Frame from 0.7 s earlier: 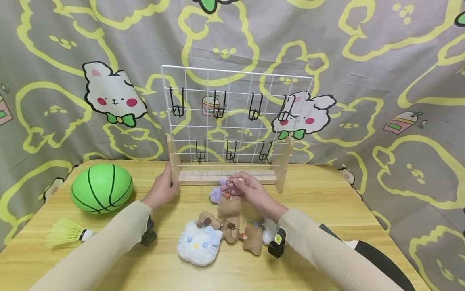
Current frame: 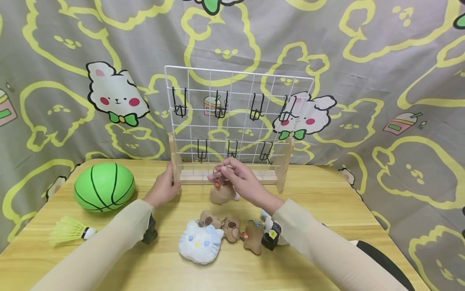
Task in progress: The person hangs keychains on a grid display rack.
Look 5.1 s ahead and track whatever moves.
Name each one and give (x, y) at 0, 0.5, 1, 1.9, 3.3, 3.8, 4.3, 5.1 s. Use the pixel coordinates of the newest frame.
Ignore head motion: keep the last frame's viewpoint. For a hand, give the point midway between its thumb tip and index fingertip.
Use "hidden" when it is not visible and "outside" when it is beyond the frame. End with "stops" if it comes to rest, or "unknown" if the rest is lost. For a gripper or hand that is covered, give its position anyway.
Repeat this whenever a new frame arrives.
brown capybara plush keychain: (222, 193) (202, 172) (180, 152) (172, 139) (180, 136) stops
brown capybara plush keychain: (209, 220) (209, 220) (209, 220) (209, 220) (209, 220) (209, 220) (217, 225) (223, 221)
right hand: (218, 170) (199, 143) (183, 117) (178, 113) (204, 152) (198, 205) (204, 220) (213, 215)

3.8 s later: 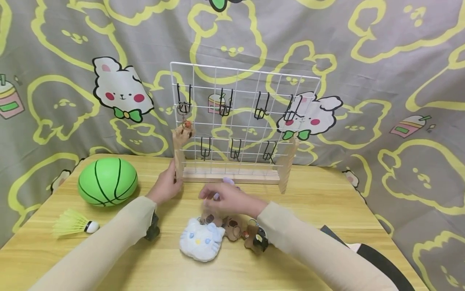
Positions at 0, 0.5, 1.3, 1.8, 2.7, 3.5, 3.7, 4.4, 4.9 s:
brown capybara plush keychain: (211, 218) (219, 223) (225, 220) (231, 219) (238, 219) (239, 218) (237, 216) (233, 162) (229, 143)
right hand: (200, 203) (206, 218) (215, 213) (218, 214) (223, 214) (224, 212) (220, 202) (230, 137) (231, 112)

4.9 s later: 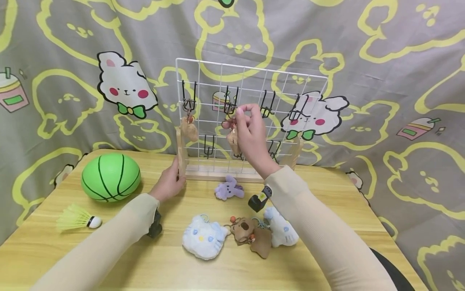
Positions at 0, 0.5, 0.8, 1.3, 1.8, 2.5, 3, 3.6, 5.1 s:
brown capybara plush keychain: (243, 230) (243, 230) (243, 230) (243, 230) (243, 230) (243, 230) (243, 238) (248, 239) (249, 219)
right hand: (237, 110) (235, 111) (233, 113) (236, 119) (248, 136) (233, 205) (226, 233) (228, 229) (249, 192)

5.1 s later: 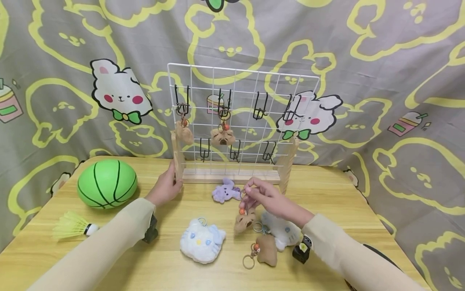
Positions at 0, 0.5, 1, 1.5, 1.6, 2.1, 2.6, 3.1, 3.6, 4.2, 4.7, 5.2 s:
brown capybara plush keychain: (245, 221) (255, 181) (256, 149) (252, 143) (253, 143) (255, 142) (254, 137) stops
brown capybara plush keychain: (267, 250) (267, 250) (267, 250) (267, 250) (267, 250) (267, 250) (267, 250) (267, 250) (267, 250) (262, 254) (274, 266) (274, 264)
right hand: (246, 193) (264, 153) (272, 119) (267, 116) (268, 117) (272, 128) (275, 143) (251, 205) (248, 259) (251, 265) (250, 262) (252, 251)

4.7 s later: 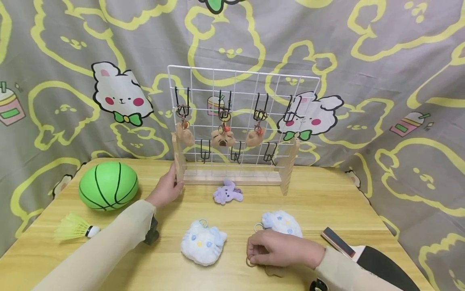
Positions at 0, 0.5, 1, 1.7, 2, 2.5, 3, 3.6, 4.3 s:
brown capybara plush keychain: (273, 268) (273, 266) (259, 255) (279, 184) (283, 176) (288, 163) (295, 147) (288, 145) (288, 145)
right hand: (251, 264) (252, 253) (258, 233) (288, 166) (295, 151) (301, 134) (308, 115) (303, 116) (300, 122)

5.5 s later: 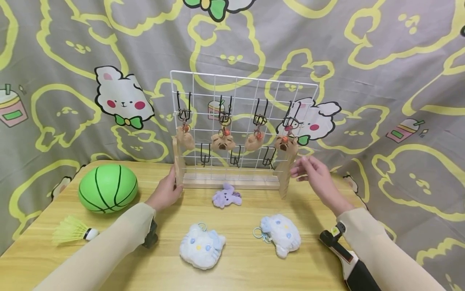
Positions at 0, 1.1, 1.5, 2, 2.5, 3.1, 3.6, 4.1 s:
white and blue Hello Kitty plush keychain: (202, 247) (202, 247) (202, 247) (201, 246) (202, 244) (207, 221) (204, 192) (204, 187)
right hand: (299, 162) (214, 225) (201, 229) (206, 228) (208, 213) (209, 191) (207, 166) (206, 163)

